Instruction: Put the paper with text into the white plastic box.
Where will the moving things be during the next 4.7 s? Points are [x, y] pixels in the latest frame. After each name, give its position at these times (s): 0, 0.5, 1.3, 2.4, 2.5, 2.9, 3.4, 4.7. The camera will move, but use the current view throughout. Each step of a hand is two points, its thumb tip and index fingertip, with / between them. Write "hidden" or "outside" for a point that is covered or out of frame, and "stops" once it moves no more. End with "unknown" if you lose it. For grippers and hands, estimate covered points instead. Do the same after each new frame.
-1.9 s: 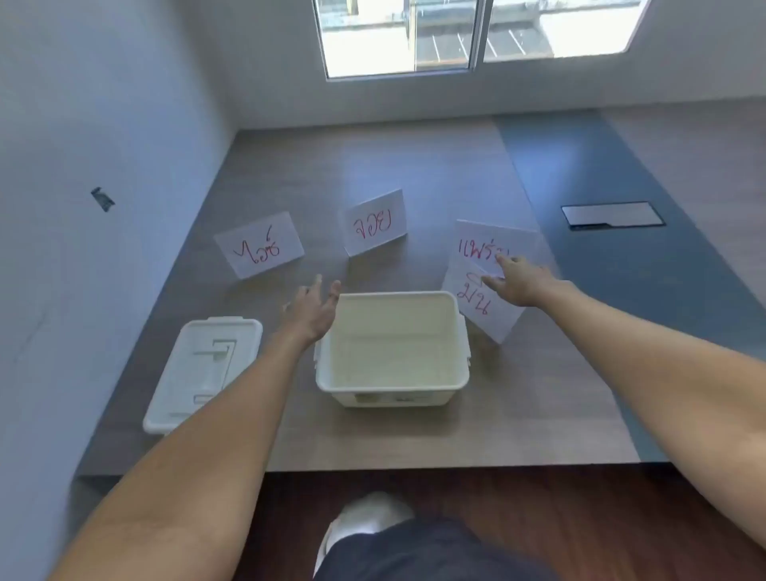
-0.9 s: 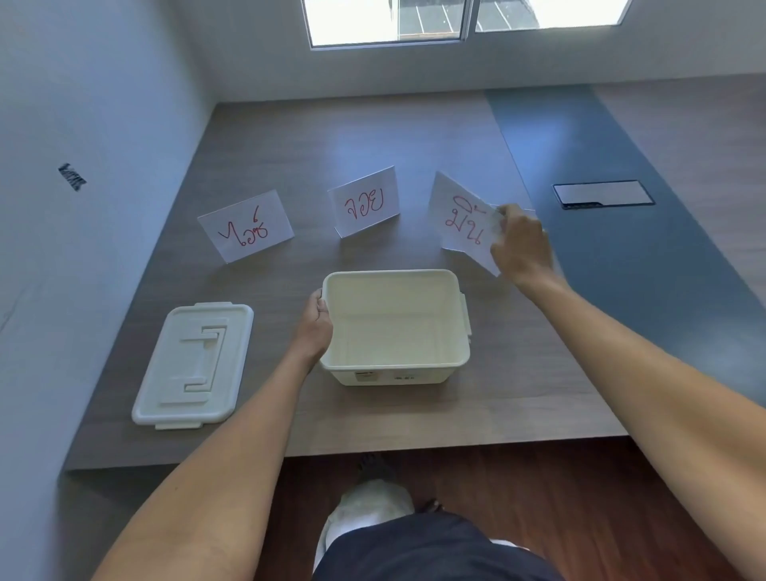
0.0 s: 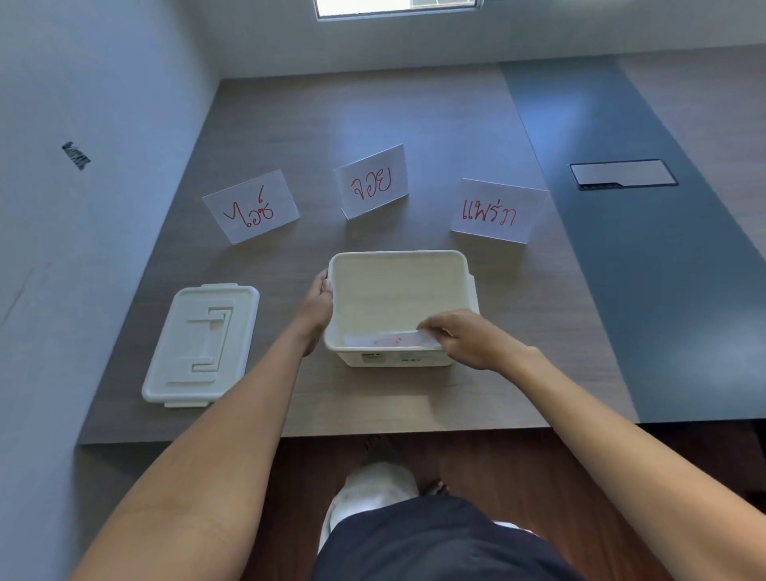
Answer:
white paper card with red text แพรวา: [497, 211] [497, 211] [494, 206] [399, 269] [396, 302] [390, 339] [407, 338] [407, 338]
right hand: [437, 329]/[421, 333] [433, 258]/[418, 254] [516, 209]/[516, 192] [428, 248]/[415, 247] [421, 277]/[408, 277] [426, 333]/[417, 341] [405, 235]/[400, 221] [394, 160]/[381, 159]

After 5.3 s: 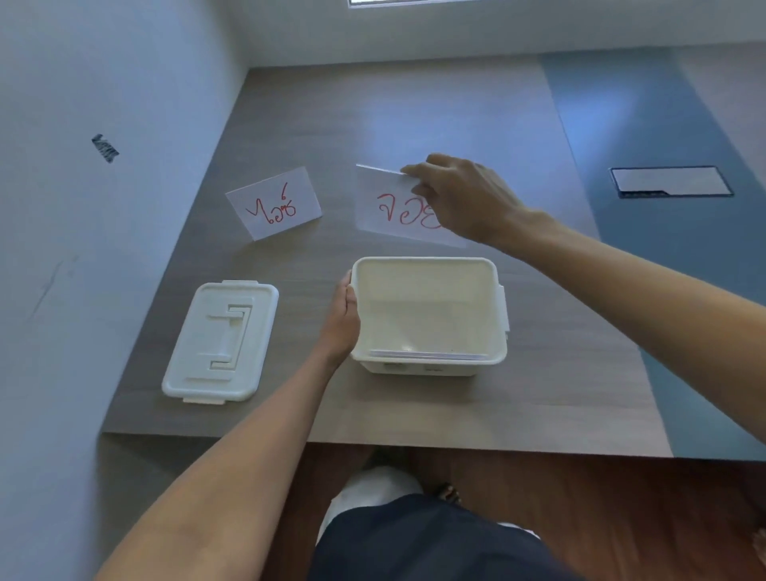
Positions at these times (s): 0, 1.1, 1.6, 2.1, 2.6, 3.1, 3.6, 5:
white paper card with red text จอย: [412, 208] [400, 342] [400, 342] [400, 342] [400, 342] [400, 342] [400, 342] hidden
white paper card with red text ไอซ์: [274, 204] [274, 204] [274, 204] [274, 204] [272, 204] [295, 178] [329, 174] [422, 346]
left hand: [351, 287]/[354, 271] [346, 288]/[342, 264] [330, 283]/[326, 263] [307, 277]/[304, 259] [284, 271]/[280, 253] [284, 271]/[281, 253] [285, 270]/[284, 255] [299, 288]/[305, 274]
right hand: [423, 183]/[408, 165] [413, 307]/[399, 318] [401, 213]/[388, 218] [327, 187]/[319, 177] [292, 186]/[283, 177] [326, 158]/[316, 163] [363, 143]/[357, 151] [445, 269]/[441, 274]

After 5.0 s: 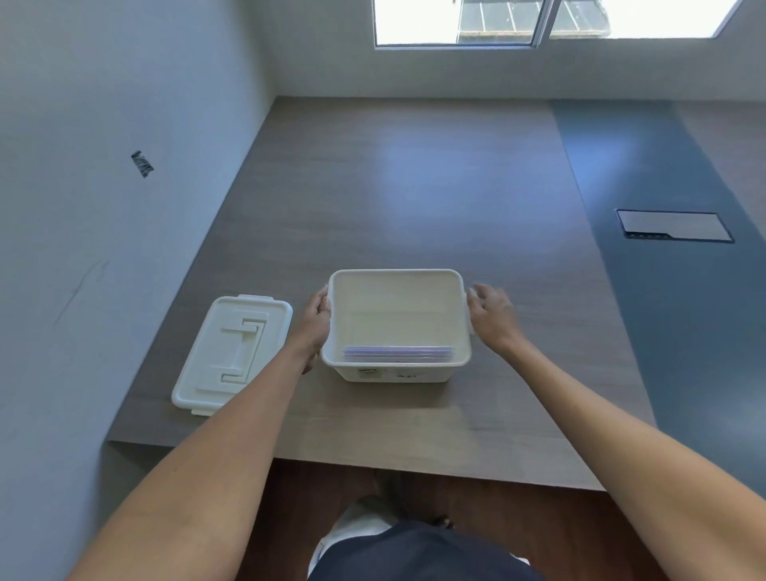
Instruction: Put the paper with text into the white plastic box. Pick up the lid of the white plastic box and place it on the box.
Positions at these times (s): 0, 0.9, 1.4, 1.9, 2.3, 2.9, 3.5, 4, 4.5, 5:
white plastic lid with handle: [233, 353] [233, 353] [233, 353] [235, 344] [248, 341] [275, 228] [455, 300] [447, 339] [444, 333] [444, 332]
left hand: [327, 298]/[333, 285] [344, 285]/[336, 270] [199, 309]/[177, 290] [181, 393]/[163, 399] [190, 397]/[197, 398] [201, 248]/[207, 239] [376, 257]/[373, 263] [383, 295]/[385, 293] [375, 311]/[372, 303] [380, 312]/[390, 322]
right hand: [471, 293]/[467, 297] [478, 277]/[484, 260] [307, 257]/[306, 235] [240, 310]/[245, 289] [247, 290]/[274, 289] [334, 181]/[338, 188] [523, 273]/[525, 285] [514, 321]/[520, 329] [507, 333]/[511, 333] [508, 334]/[506, 337]

